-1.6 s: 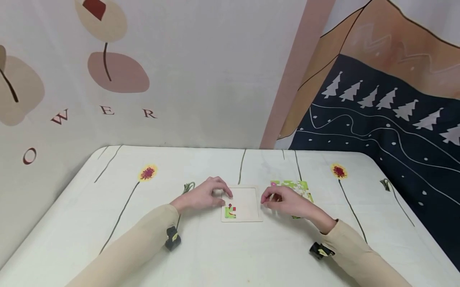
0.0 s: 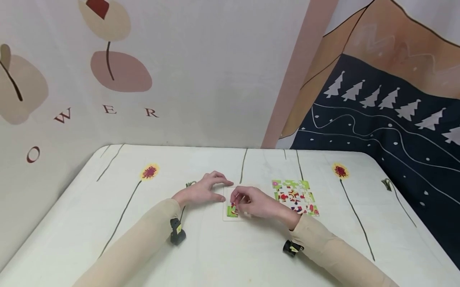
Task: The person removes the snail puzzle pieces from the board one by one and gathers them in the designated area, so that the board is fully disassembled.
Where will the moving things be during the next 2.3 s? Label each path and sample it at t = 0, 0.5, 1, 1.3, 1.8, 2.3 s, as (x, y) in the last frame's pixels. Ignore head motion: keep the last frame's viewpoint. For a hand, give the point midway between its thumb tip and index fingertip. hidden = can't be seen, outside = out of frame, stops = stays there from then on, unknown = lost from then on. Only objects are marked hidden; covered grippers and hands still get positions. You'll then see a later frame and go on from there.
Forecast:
green and red puzzle piece: (232, 210) (239, 212) (259, 210) (269, 210) (281, 211) (282, 211)
right hand: (229, 206) (236, 205) (257, 203) (266, 204) (275, 205) (277, 204)

